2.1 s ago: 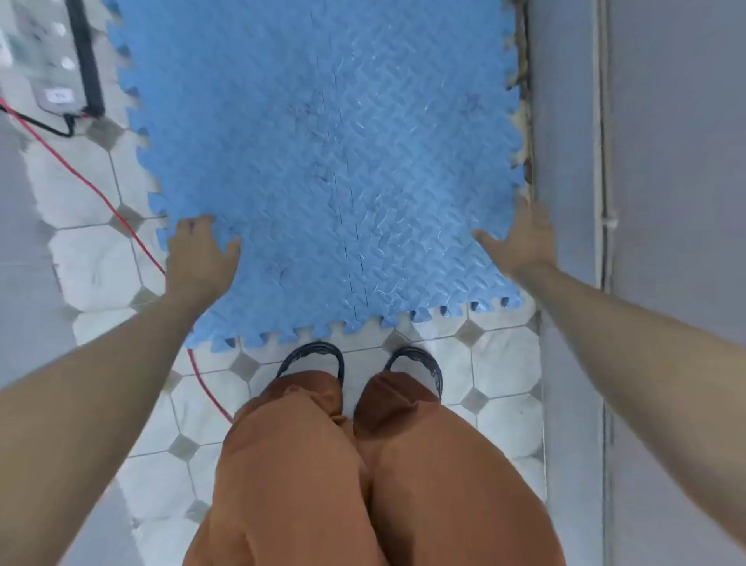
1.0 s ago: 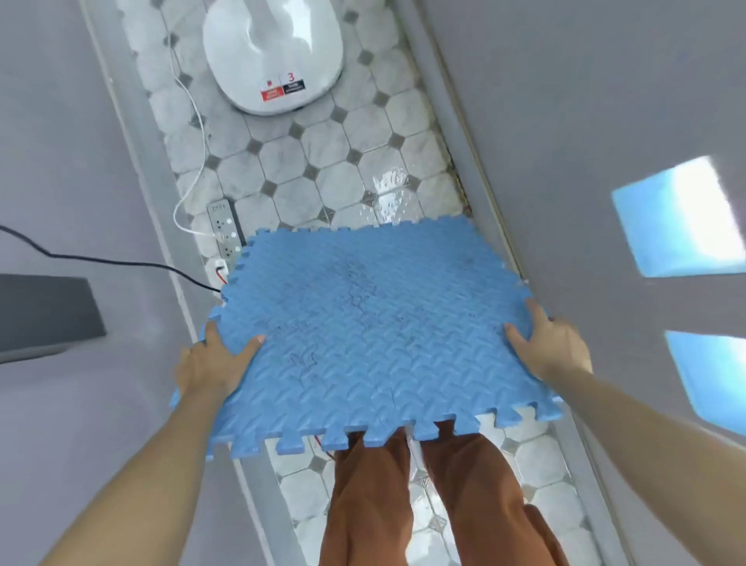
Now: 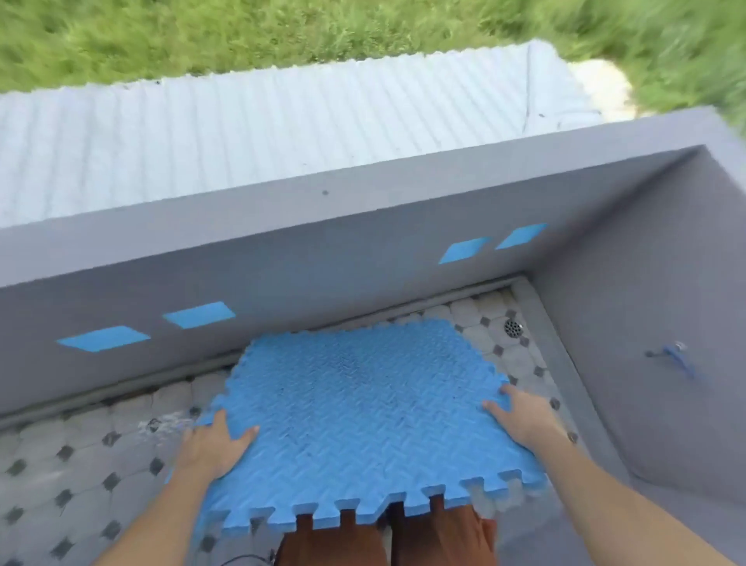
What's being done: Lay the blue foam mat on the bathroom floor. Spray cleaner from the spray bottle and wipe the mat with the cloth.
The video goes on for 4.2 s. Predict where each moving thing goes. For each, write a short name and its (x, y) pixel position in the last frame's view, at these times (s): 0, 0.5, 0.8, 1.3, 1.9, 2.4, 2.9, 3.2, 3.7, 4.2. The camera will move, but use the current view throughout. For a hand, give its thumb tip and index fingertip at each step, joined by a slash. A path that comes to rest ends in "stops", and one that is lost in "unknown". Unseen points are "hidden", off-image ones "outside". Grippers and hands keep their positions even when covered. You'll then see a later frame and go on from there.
blue foam mat: (364, 406) (525, 422) (521, 410) (496, 390) stops
dark blue cloth: hidden outside outside outside outside outside outside outside outside (572, 312)
orange spray bottle: hidden outside outside outside outside outside outside outside outside (577, 443)
left hand: (257, 424)/(224, 409) (487, 382)/(455, 336) (514, 356)/(492, 318) (458, 361)/(464, 332) (454, 361)/(463, 339) (688, 344)/(718, 327) outside outside outside (567, 309)/(572, 313)
right hand: (486, 401)/(502, 391) (678, 516)/(690, 522) (610, 504)/(621, 517) (511, 464)/(520, 485) (482, 454)/(506, 472) (687, 404)/outside outside outside outside (648, 395)/(651, 388)

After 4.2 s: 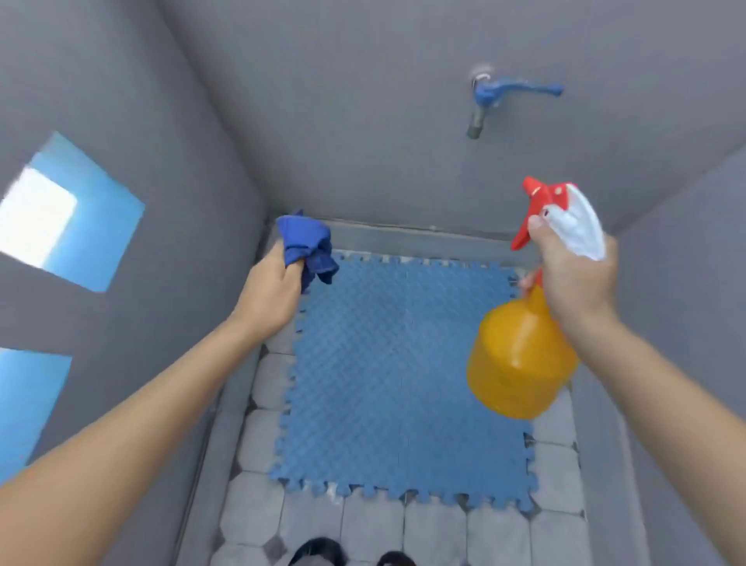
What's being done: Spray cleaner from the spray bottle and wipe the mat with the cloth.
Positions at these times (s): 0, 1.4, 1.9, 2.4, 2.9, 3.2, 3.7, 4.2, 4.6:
dark blue cloth: (308, 245) (325, 380) (324, 388) (323, 391) (321, 393) stops
orange spray bottle: (530, 333) (431, 413) (431, 420) (429, 427) (462, 439) (469, 446) (461, 495) (418, 541) (467, 559)
left hand: (293, 252)/(311, 242) (336, 387)/(313, 352) (337, 396)/(317, 357) (337, 395)/(316, 358) (347, 393)/(335, 360) (345, 395)/(334, 361) (331, 397)/(325, 368) (329, 397)/(322, 370) (337, 396)/(316, 366)
right hand: (535, 218)/(529, 207) (370, 372)/(388, 374) (370, 377)/(383, 380) (370, 388)/(385, 392) (445, 382)/(448, 393) (453, 387)/(455, 396) (410, 433)/(422, 442) (369, 499)/(382, 508) (438, 506)/(447, 523)

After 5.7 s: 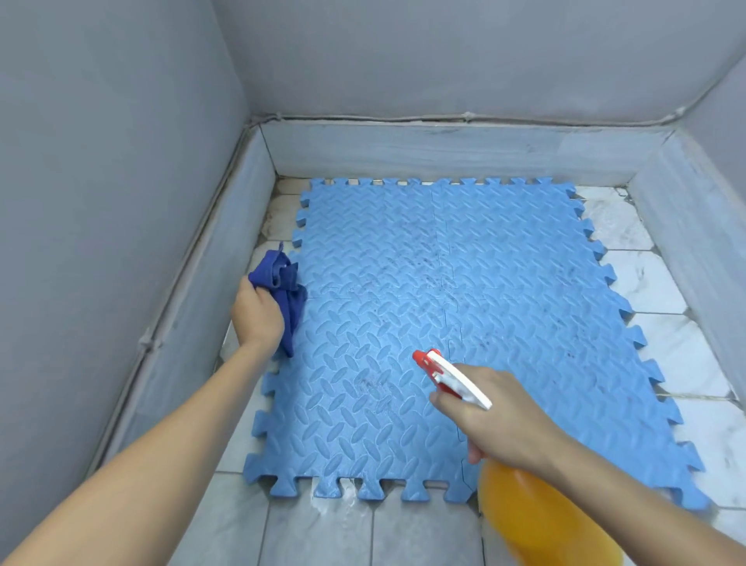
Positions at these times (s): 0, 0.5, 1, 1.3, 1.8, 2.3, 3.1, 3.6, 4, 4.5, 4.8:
dark blue cloth: (281, 289) (427, 245) (578, 327) (578, 327) (578, 327) (578, 327) (465, 258) (362, 204) (348, 188) (419, 227) (386, 252)
orange spray bottle: (530, 499) (621, 443) outside outside outside outside stops
left hand: (254, 290)/(264, 286) (384, 251)/(395, 251) (540, 282)/(561, 234) (638, 280)/(649, 225) (708, 449)/(695, 382) (668, 370)/(686, 305) (475, 283)/(455, 256) (366, 219)/(351, 201) (346, 201)/(336, 187) (421, 245)/(412, 217) (378, 275)/(378, 249)
right hand: (435, 392)/(460, 408) (587, 317)/(597, 340) (672, 442)/(671, 453) outside outside outside (513, 274)/(519, 258) (518, 277)/(525, 261) stops

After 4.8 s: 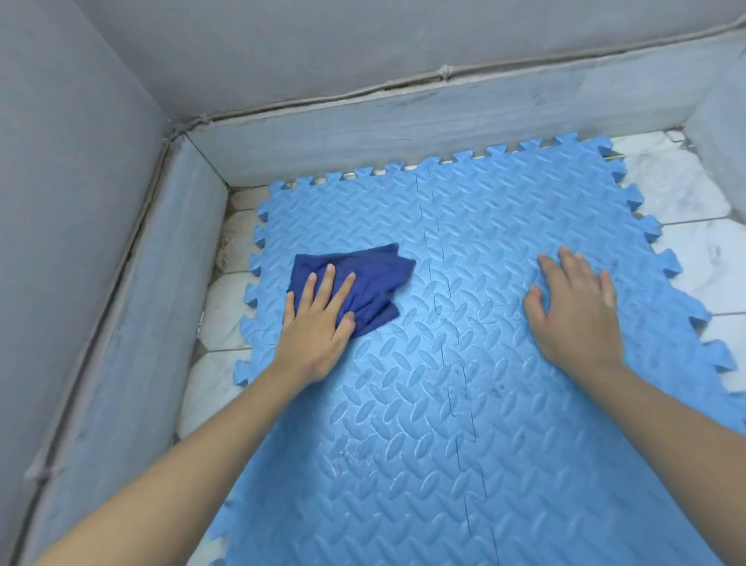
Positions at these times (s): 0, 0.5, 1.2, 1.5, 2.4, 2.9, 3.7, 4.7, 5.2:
dark blue cloth: (352, 287) (308, 304) (355, 297) (448, 310) (601, 152) (486, 445) outside (725, 510) (521, 557)
left hand: (352, 311)/(351, 273) (344, 291)/(321, 261) (388, 292)/(370, 258) (445, 340)/(451, 298) (544, 192)/(552, 160) (446, 476)/(459, 415) (658, 318)/(670, 277) (639, 459)/(659, 413) (457, 513)/(482, 468)
right hand: (539, 291)/(549, 260) (431, 345)/(444, 308) (525, 303)/(533, 275) (555, 300)/(559, 273) (563, 295)/(566, 269) (584, 301)/(599, 246) (730, 526)/outside outside (690, 478)/(726, 452)

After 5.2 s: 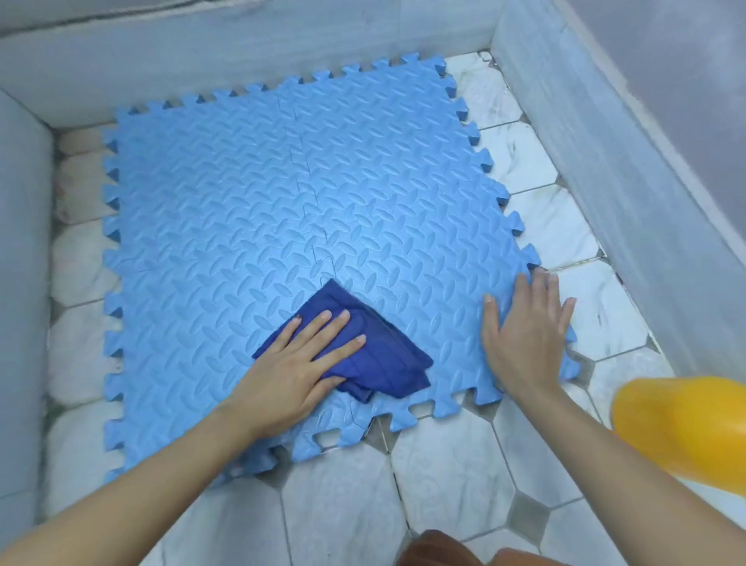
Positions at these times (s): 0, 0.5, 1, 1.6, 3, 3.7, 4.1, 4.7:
dark blue cloth: (350, 345) (278, 368) (173, 231) outside outside outside outside (196, 77)
left hand: (338, 372)/(355, 335) (317, 383)/(336, 345) (283, 269)/(277, 235) (198, 160)/(197, 133) outside outside (171, 100)/(134, 58) (243, 129)/(223, 108)
right hand: (494, 299)/(519, 279) (429, 306)/(442, 275) (422, 302)/(441, 268) (333, 86)/(357, 42) unknown

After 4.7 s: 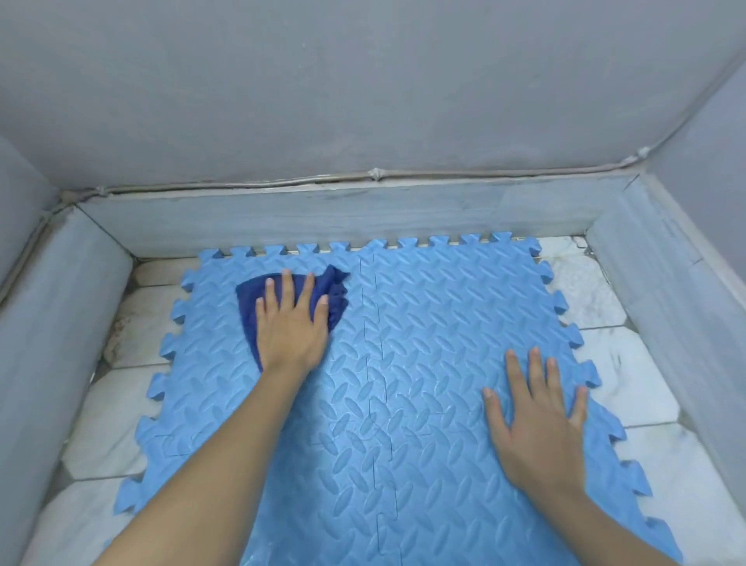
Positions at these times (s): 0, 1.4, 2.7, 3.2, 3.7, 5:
dark blue cloth: (294, 306) (531, 264) outside outside (406, 491) outside
left hand: (320, 298)/(306, 271) (516, 281)/(509, 253) outside (240, 496)/(246, 430) (427, 478)/(441, 422) outside/(509, 493)
right hand: (491, 392)/(513, 355) (495, 395)/(514, 362) (492, 389)/(516, 358) (467, 477)/(474, 422) (537, 538)/(551, 478) (604, 539)/(593, 484)

